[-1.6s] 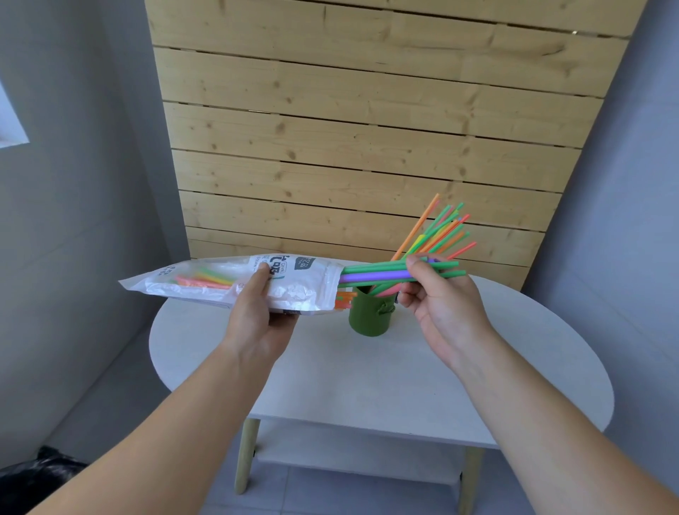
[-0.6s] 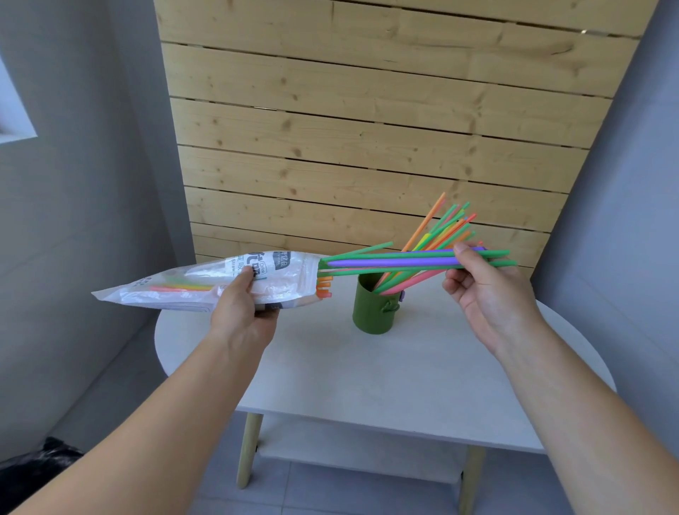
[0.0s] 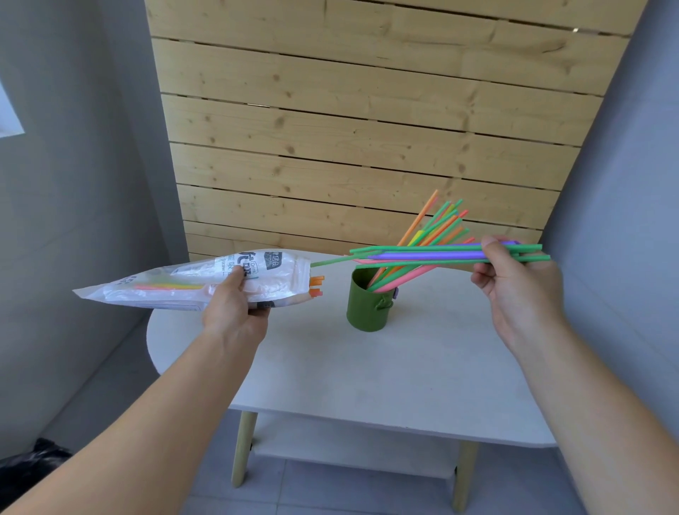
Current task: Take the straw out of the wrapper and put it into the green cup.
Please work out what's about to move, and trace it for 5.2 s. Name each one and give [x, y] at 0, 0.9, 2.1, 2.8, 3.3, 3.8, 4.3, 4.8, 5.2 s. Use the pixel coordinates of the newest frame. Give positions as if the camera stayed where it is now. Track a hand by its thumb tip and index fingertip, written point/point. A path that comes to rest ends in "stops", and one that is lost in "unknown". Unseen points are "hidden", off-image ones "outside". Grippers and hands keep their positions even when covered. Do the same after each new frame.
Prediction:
clear plastic straw wrapper: [210, 282] [210, 284] [214, 285] [218, 283] [228, 269] [242, 262] [235, 259] [232, 265] [241, 275]
bunch of green and purple straws: [448, 254] [463, 252] [408, 268] stops
bunch of orange and green straws: hidden hidden hidden hidden hidden [290, 281] [291, 279] [304, 276] [312, 277]
left hand: [252, 263]/[244, 269] [254, 266]/[244, 271] [256, 271]/[244, 276] [261, 269]/[248, 272] [272, 256]/[265, 256] [285, 253]/[283, 251] [282, 250]/[277, 249] [279, 253]/[274, 253] [286, 260]/[284, 260]
right hand: [484, 238]/[486, 239] [495, 223]/[496, 227] [420, 242]/[426, 259] [419, 247]/[434, 255] [409, 275]/[384, 296] [367, 287]/[349, 294] [354, 293]/[350, 287] [361, 281]/[365, 279] [366, 269]/[367, 270]

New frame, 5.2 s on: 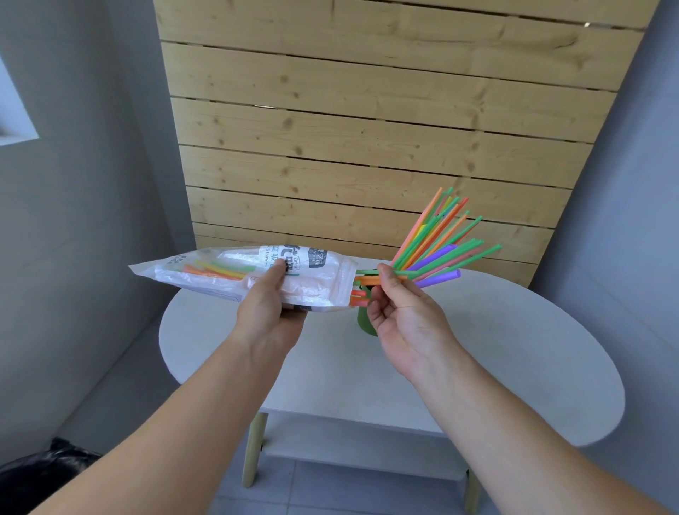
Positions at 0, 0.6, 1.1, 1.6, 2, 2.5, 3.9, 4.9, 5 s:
clear plastic straw wrapper: [253, 276] [223, 282] [228, 282] [233, 283] [233, 283] [236, 281] [239, 266] [241, 273] [241, 276]
bunch of orange and green straws: [324, 278] [414, 259] [449, 250] [431, 262] [421, 270] hidden hidden hidden hidden
bunch of pink, orange and green straws: hidden hidden hidden [255, 289] [256, 290] [259, 290] [268, 276] [293, 278] [289, 279]
left hand: [296, 261]/[294, 261] [266, 266]/[254, 272] [271, 268]/[261, 273] [277, 270]/[269, 271] [277, 271]/[270, 275] [280, 270]/[273, 274] [283, 254]/[278, 254] [282, 258]/[277, 259] [280, 262]/[277, 261]
right hand: [377, 270]/[379, 271] [469, 232]/[459, 239] [500, 216]/[492, 233] [463, 222]/[459, 245] [439, 241]/[444, 265] [432, 248]/[441, 248] [358, 286]/[351, 280] [343, 280]/[354, 275] [338, 276]/[349, 270]

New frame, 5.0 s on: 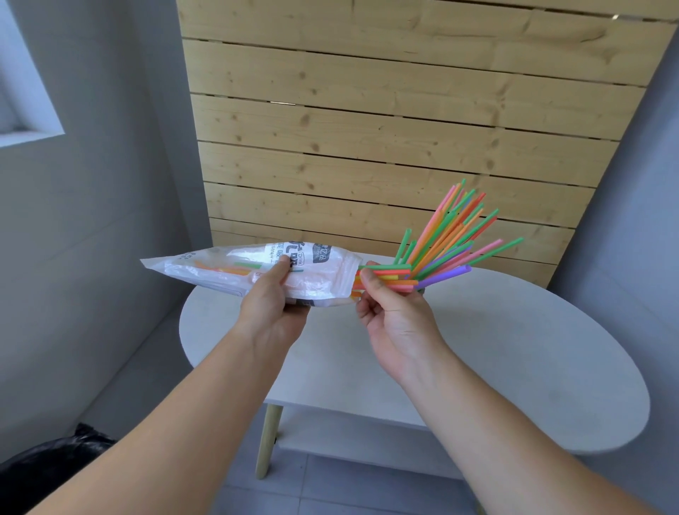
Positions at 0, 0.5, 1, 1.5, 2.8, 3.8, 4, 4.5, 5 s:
clear plastic straw wrapper: [261, 271] [256, 271] [229, 278] [229, 278] [250, 281] [254, 280] [256, 281] [258, 278] [265, 260]
bunch of pink, orange and green straws: [310, 274] [322, 268] [377, 264] [449, 262] [439, 263] [453, 266] [451, 266] [450, 265] [457, 260]
left hand: [300, 257]/[297, 257] [291, 254]/[290, 253] [270, 258]/[268, 260] [271, 262]/[268, 262] [289, 268]/[284, 270] [293, 270]/[287, 271] [296, 269]/[292, 270] [298, 269]/[293, 270] [308, 252]/[308, 254]
right hand: [358, 272]/[370, 266] [376, 249]/[372, 261] [429, 243]/[421, 256] [497, 238]/[486, 253] [445, 235]/[446, 253] [468, 241]/[467, 250] [459, 243]/[459, 252] [442, 247]/[454, 251] [418, 273]/[387, 301]

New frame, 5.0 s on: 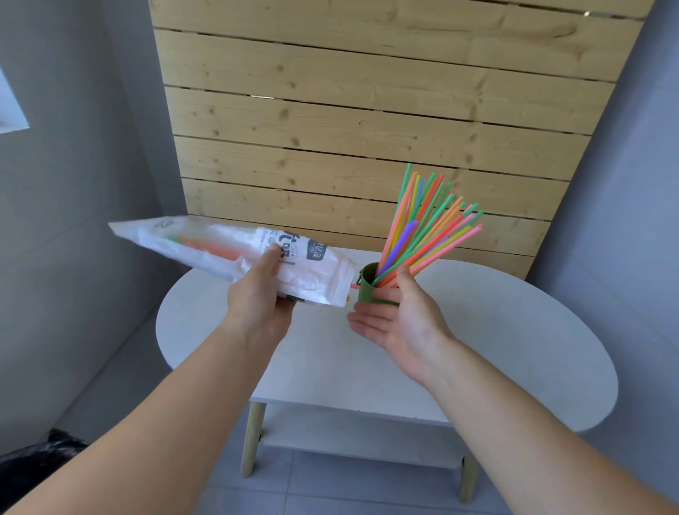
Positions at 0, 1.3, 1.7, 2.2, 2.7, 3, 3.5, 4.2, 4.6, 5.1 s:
clear plastic straw wrapper: [242, 256] [238, 263] [235, 265] [238, 266] [241, 268] [249, 269] [250, 269] [237, 271] [227, 275] [225, 277]
bunch of pink and yellow straws: [265, 262] [317, 273] [321, 271] [321, 267] [326, 264] [330, 264] [335, 260] [368, 251] [397, 241] [425, 243]
yellow straw: hidden hidden hidden hidden hidden hidden hidden hidden [391, 248] [413, 248]
left hand: [285, 247]/[287, 249] [278, 251]/[279, 251] [277, 250]/[278, 250] [279, 250]/[279, 249] [282, 254]/[281, 253] [289, 256]/[289, 254] [290, 255]/[289, 252] [277, 256]/[275, 258] [265, 258]/[262, 261] [264, 261]/[262, 261]
right hand: [396, 266]/[367, 295] [372, 267]/[371, 269] [375, 267]/[374, 269] [377, 262]/[378, 259] [370, 257]/[376, 249] [373, 251]/[373, 247] [387, 244]/[379, 249] [422, 224]/[409, 229] [446, 214]/[437, 224] [476, 216]/[465, 222]

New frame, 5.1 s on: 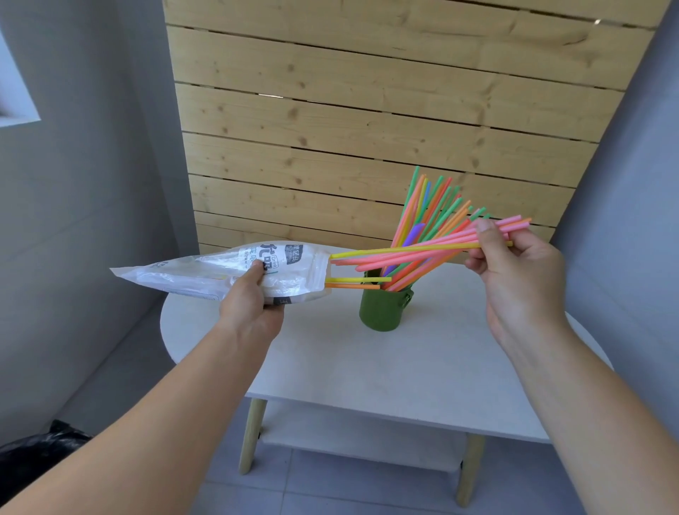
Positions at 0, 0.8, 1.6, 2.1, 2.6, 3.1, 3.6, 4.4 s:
clear plastic straw wrapper: [231, 274] [239, 277] [230, 285] [225, 288] [226, 285] [231, 284] [239, 283] [235, 273]
bunch of pink and yellow straws: [433, 245] [465, 242] [432, 261] [424, 267] stops
yellow straw: [420, 250] [438, 250] [409, 266] [401, 274] [408, 270] [439, 246] [465, 250] hidden
bunch of yellow and orange straws: [300, 282] [304, 288] [297, 295] [292, 297] [295, 295] [298, 293] [306, 295] [305, 287]
left hand: [270, 259]/[268, 259] [278, 262]/[270, 263] [271, 271]/[264, 272] [264, 274]/[260, 275] [267, 271]/[262, 273] [271, 268]/[266, 269] [281, 270]/[273, 271] [277, 260]/[273, 261]
right hand: [483, 219]/[472, 225] [505, 213]/[499, 230] [452, 230]/[449, 243] [442, 239]/[445, 257] [438, 240]/[468, 225] [492, 214]/[530, 215] [483, 217]/[520, 203] [437, 234]/[456, 221]

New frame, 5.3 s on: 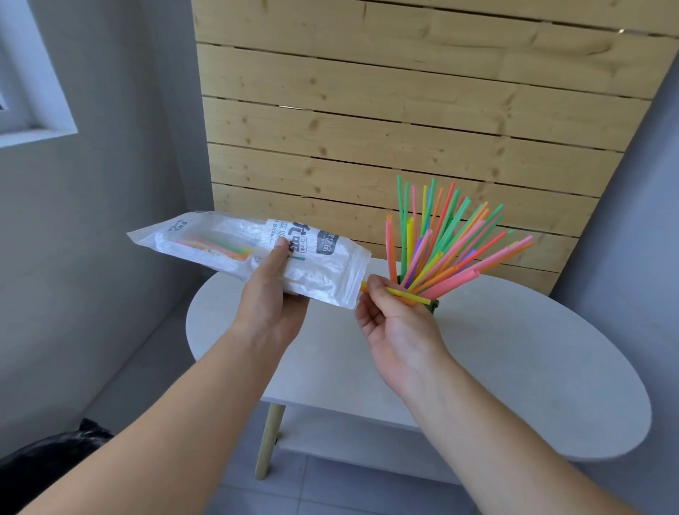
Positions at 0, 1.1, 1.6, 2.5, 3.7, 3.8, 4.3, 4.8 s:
clear plastic straw wrapper: [257, 254] [263, 277] [264, 274] [283, 246] [255, 252] [261, 263] [257, 274] [268, 277]
bunch of yellow and orange straws: [337, 279] [472, 271] [449, 285] [447, 284] [447, 284] [447, 284] hidden hidden
bunch of green, pink and yellow straws: hidden hidden [282, 284] [283, 253] [328, 272] [334, 276] [389, 269] [484, 261]
left hand: [293, 241]/[305, 236] [302, 266]/[300, 263] [304, 264]/[302, 261] [323, 251]/[324, 249] [296, 246]/[295, 248] [300, 251]/[299, 253] [293, 260]/[295, 260] [307, 263]/[305, 264]
right hand: [364, 283]/[367, 280] [475, 254]/[472, 262] [448, 271]/[464, 298] [407, 286]/[372, 300] [373, 283]/[380, 281] [379, 277]/[385, 273] [439, 258]/[432, 262] [550, 239]/[534, 247]

